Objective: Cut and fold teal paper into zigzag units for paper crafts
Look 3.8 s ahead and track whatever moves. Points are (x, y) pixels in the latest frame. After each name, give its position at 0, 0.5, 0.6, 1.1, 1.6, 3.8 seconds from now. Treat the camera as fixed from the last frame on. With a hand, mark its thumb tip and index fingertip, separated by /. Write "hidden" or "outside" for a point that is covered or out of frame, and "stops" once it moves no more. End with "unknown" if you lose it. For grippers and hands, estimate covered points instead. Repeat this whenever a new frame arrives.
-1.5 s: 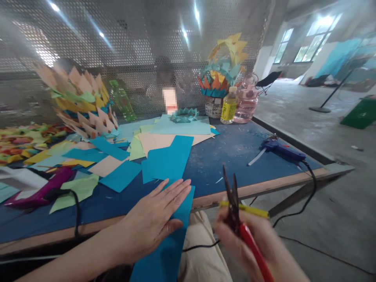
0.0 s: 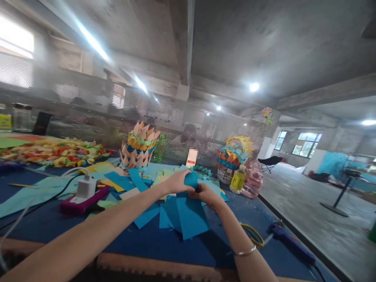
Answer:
long teal paper strip: (191, 208) (188, 214) (187, 222) (200, 222) (189, 194) (186, 185)
long teal paper strip: (177, 211) (181, 212) (182, 213) (184, 213) (182, 199) hidden
left hand: (195, 192)/(192, 179) (188, 199)/(187, 189) (189, 204)/(190, 191) (189, 197)/(186, 186) (188, 178)/(186, 183) (175, 184)/(172, 180)
right hand: (186, 196)/(189, 195) (189, 188)/(192, 186) (190, 189)/(193, 183) (195, 201)/(200, 188) unknown

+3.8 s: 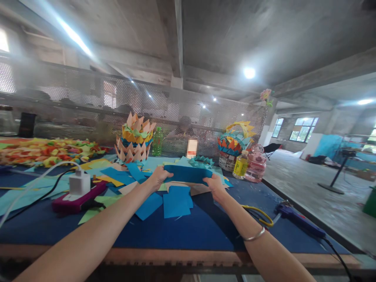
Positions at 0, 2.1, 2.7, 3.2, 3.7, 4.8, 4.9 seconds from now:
long teal paper strip: (187, 174) (189, 171) (186, 163) (187, 165) (187, 164) (210, 164) (211, 163)
left hand: (175, 174)/(172, 171) (178, 176)/(173, 172) (176, 169)/(170, 166) (178, 172)/(171, 168) (177, 170)/(170, 168) (182, 183)/(181, 178) (176, 195)/(181, 182)
right hand: (203, 179)/(205, 179) (206, 175)/(207, 174) (205, 170)/(207, 171) (215, 165)/(215, 166) (211, 166)/(212, 167) (204, 168)/(209, 171) (206, 167)/(211, 170)

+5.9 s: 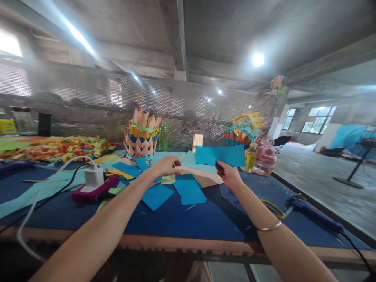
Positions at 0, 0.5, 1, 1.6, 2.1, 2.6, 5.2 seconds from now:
small teal paper rectangle: (157, 196) (156, 196) (152, 184) (149, 182) stops
left hand: (181, 175)/(181, 169) (158, 194)/(161, 185) (153, 174)/(155, 174) (175, 171)/(174, 170) (187, 193)/(184, 181) (188, 193)/(185, 178) (188, 186)/(189, 180)

